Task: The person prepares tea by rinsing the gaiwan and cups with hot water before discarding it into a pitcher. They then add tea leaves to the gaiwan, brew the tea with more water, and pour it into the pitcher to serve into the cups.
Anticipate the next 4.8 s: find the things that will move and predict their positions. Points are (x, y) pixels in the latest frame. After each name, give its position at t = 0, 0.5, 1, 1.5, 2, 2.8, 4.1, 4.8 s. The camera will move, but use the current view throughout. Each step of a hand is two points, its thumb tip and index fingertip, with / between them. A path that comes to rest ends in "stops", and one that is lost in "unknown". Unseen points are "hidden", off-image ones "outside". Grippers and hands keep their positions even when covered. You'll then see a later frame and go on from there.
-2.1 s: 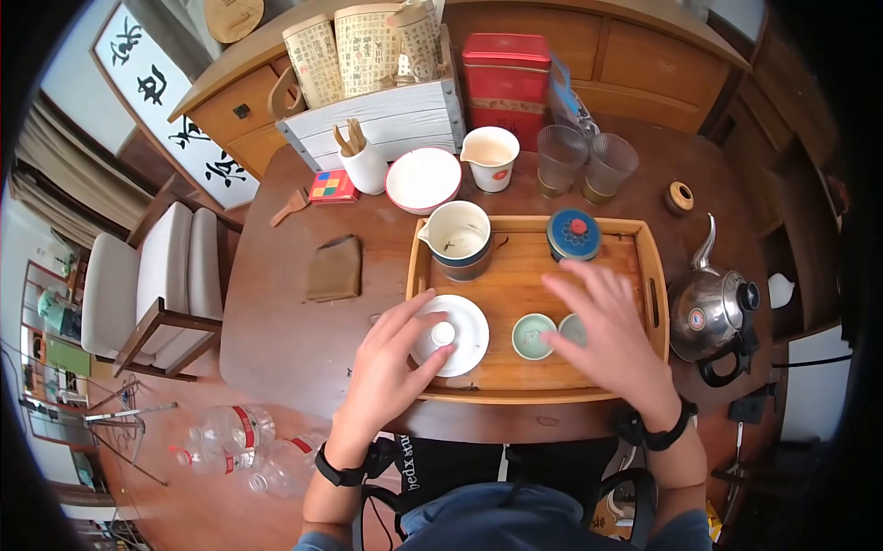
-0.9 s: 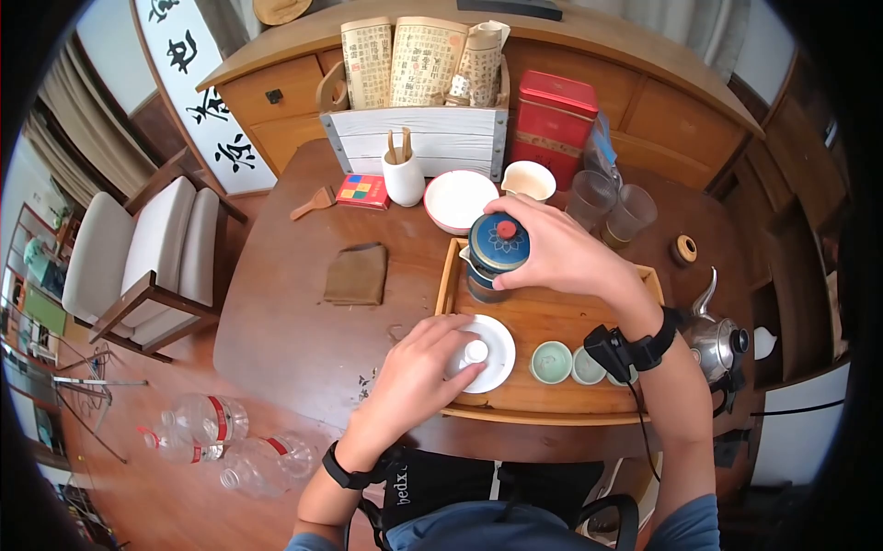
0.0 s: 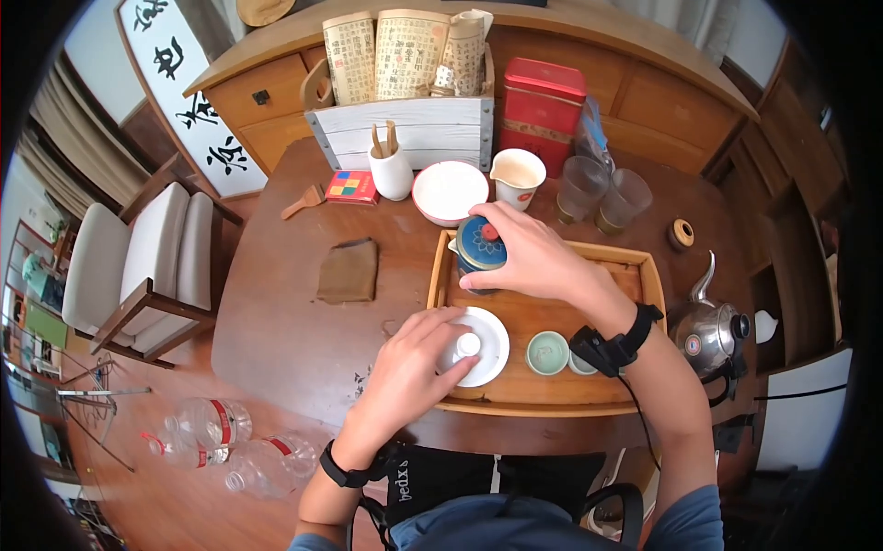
blue patterned lid with red knob: (483, 241) (488, 239) (488, 239) (488, 239) (488, 239) (522, 217) (570, 260) (570, 260)
white gaiwan lid: (470, 346) (462, 346) (510, 298) (468, 342) stops
left hand: (470, 360)/(463, 329) (473, 391)/(437, 302) (473, 391)/(434, 301) (481, 389)/(432, 304) (473, 389)/(444, 309) (496, 280)/(466, 194) (549, 421)/(567, 355) (580, 427)/(598, 381)
right hand: (467, 289)/(472, 214) (455, 368)/(459, 338) (496, 333)/(498, 319) (461, 356)/(466, 336) (480, 336)/(487, 312) (526, 214)/(536, 206) (616, 351)/(626, 313) (626, 378)/(640, 335)

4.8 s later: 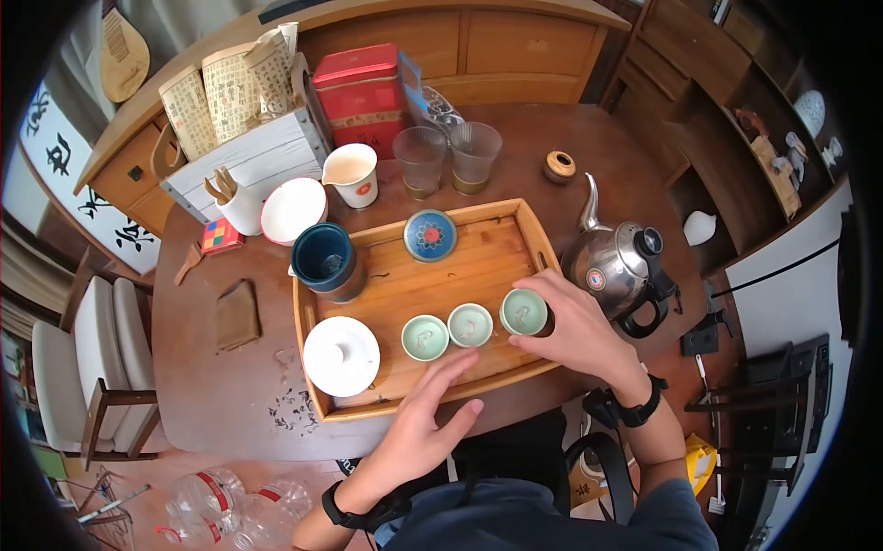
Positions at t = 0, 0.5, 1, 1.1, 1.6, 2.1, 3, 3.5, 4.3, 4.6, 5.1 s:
small green teacup: (523, 311) (507, 323) (499, 318) (497, 320) (495, 316) (420, 261) (236, 213) (506, 283) (505, 307) (504, 315) (504, 315)
small pale celadon teacup: (469, 325) (469, 325) (469, 325) (469, 325) (469, 325) (469, 325) (469, 325) (469, 325) (469, 319) (463, 301) (455, 292)
left hand: (476, 407)/(477, 355) (489, 389)/(473, 323) (475, 390)/(455, 317) (469, 388)/(449, 315) (477, 393)/(459, 317) (435, 385)/(384, 288) (269, 306)/(247, 252) (390, 401)/(388, 339) (430, 377)/(427, 324) (446, 360)/(433, 301) (446, 361)/(428, 298)
right hand: (519, 340)/(521, 289) (502, 358)/(500, 295) (497, 356)/(488, 291) (498, 357)/(487, 293) (497, 352)/(483, 288) (422, 304)/(411, 230) (282, 216)/(210, 192) (507, 313)/(509, 260) (478, 348)/(464, 299) (471, 334)/(459, 277) (461, 327)/(446, 269)

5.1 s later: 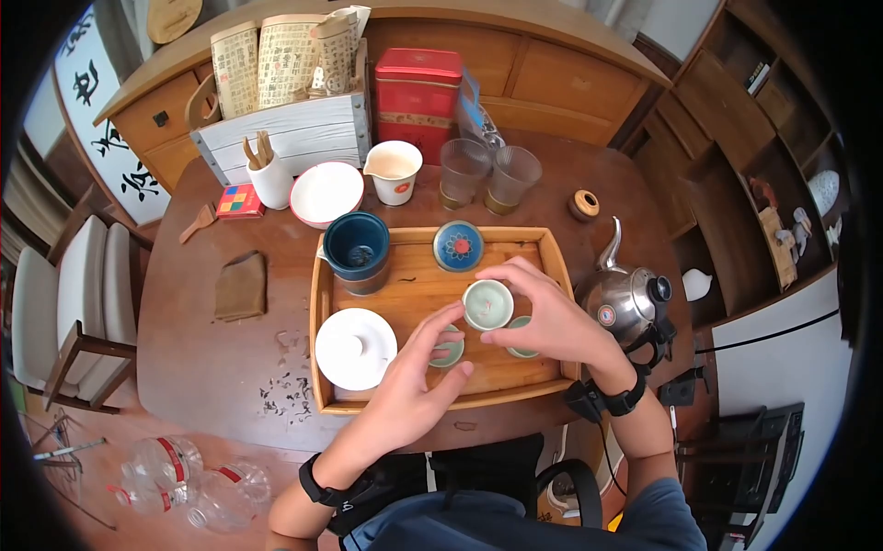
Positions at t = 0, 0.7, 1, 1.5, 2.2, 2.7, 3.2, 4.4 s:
small pale celadon teacup: (487, 304) (393, 223) (334, 187) (465, 264) (485, 340) stops
small green teacup: (446, 347) (446, 347) (446, 347) (446, 347) (446, 347) (438, 339) (467, 315) (362, 185)
left hand: (469, 369)/(461, 306) (419, 398)/(417, 325) (408, 407)/(405, 333) (425, 429)/(427, 366) (437, 427)/(438, 363) (427, 429)/(424, 364) (449, 393)/(432, 323) (430, 420)/(429, 356)
right hand: (485, 339)/(479, 281) (394, 258)/(381, 193) (366, 199)/(315, 162) (473, 289)/(460, 236) (489, 368)/(482, 322) (441, 366)/(431, 323) (469, 349)/(459, 295) (381, 211)/(345, 160)

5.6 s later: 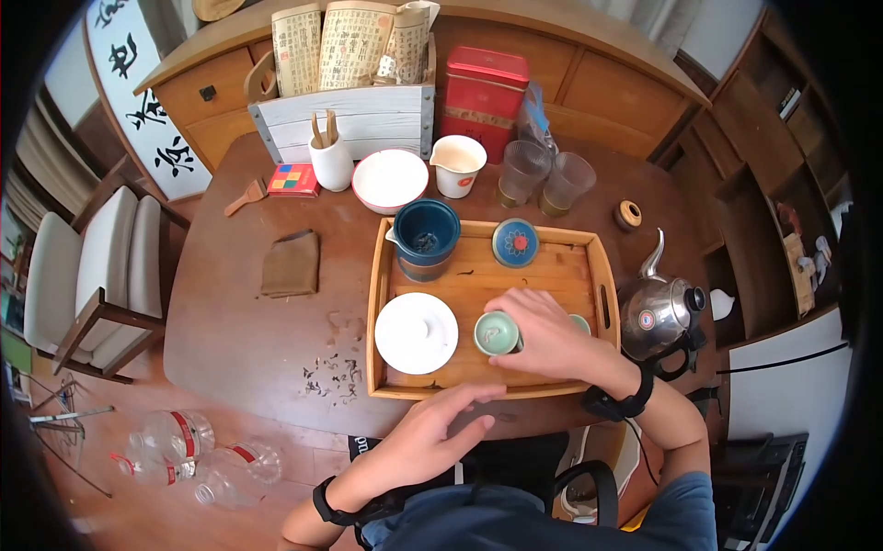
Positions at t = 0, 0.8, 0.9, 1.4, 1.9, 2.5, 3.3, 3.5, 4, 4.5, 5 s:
blue patterned lid with red knob: (515, 242) (510, 242) (507, 217) (417, 226) stops
small green teacup: (579, 325) (579, 325) (579, 325) (579, 325) (579, 325) (579, 325) (575, 333) (582, 327) (548, 333) hidden hidden
small green teacup: (497, 333) (495, 338) (495, 338) (495, 338) (495, 338) (495, 338) (519, 336) (526, 335) (543, 333) (555, 331) (564, 332)
left hand: (483, 424)/(499, 388) (485, 423)/(501, 386) (483, 421)/(497, 387) (461, 427)/(477, 390) (465, 429)/(481, 392) (473, 434)/(488, 399) (500, 359)/(518, 311) (497, 358)/(516, 309) (533, 356)/(556, 280) (547, 356)/(563, 280) (543, 364)/(529, 303)
right hand: (496, 361)/(491, 315) (516, 245)/(521, 232) (515, 220)/(520, 209) (425, 225)/(422, 209) (424, 229)/(423, 212) (475, 224)/(469, 162) (568, 357)/(577, 312) (574, 351)/(584, 303) (540, 362)/(550, 294) (553, 372)/(572, 300) (555, 357)/(570, 290)

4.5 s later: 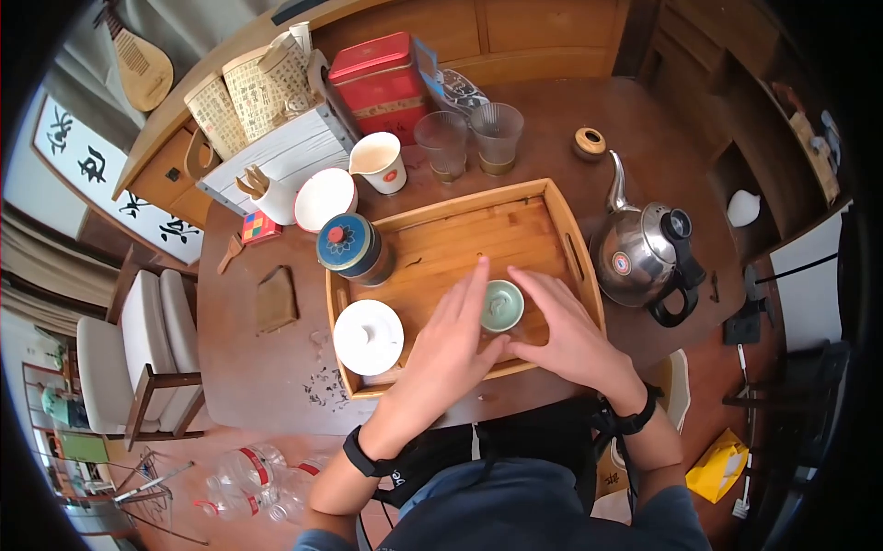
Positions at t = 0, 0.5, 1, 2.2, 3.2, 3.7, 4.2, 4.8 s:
small green teacup: (499, 306) (517, 302) (530, 295) (465, 316) (447, 315) stops
left hand: (497, 334)/(482, 253) (502, 341)/(473, 281) (532, 323)/(512, 242) (459, 334)/(455, 266) (357, 383)/(318, 326) (367, 379)/(318, 325) (378, 373)/(321, 309) (384, 371)/(310, 314)
right hand: (511, 348)/(512, 268) (513, 331)/(508, 256) (528, 329)/(528, 244) (504, 331)/(483, 266) (500, 331)/(485, 275) (415, 349)/(399, 307) (353, 356)/(348, 331) (353, 348)/(349, 330)

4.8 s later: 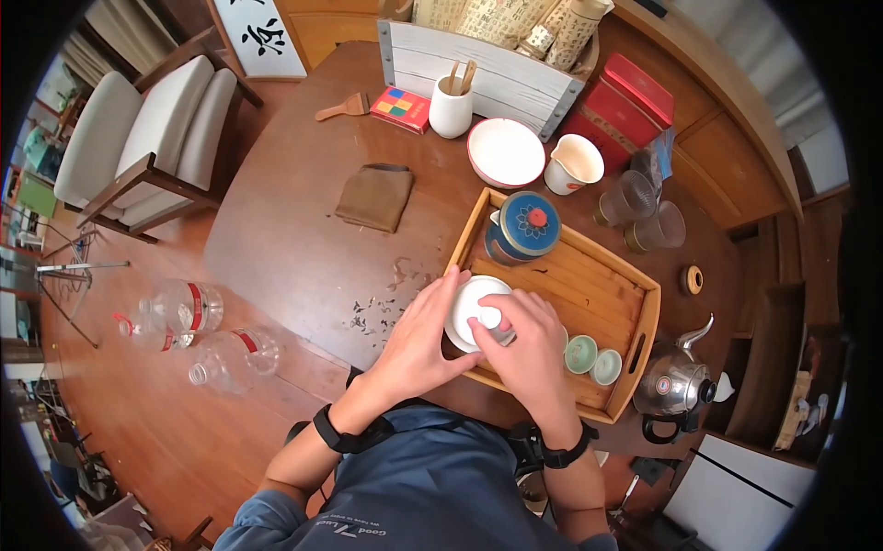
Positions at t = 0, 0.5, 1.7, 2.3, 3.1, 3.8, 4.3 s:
white gaiwan lid: (486, 314) (569, 291) (570, 355) (574, 333) (484, 315) stops
left hand: (477, 354)/(453, 262) (477, 359)/(453, 261) (475, 360)/(454, 264) (478, 359)/(454, 263) (478, 357)/(448, 260) (463, 362)/(440, 266) (474, 290)/(480, 239)
right hand: (475, 324)/(485, 307) (563, 301)/(578, 289) (561, 358)/(579, 351) (562, 340)/(580, 330) (472, 325)/(482, 306) (474, 345)/(504, 289) (506, 317)/(540, 274)

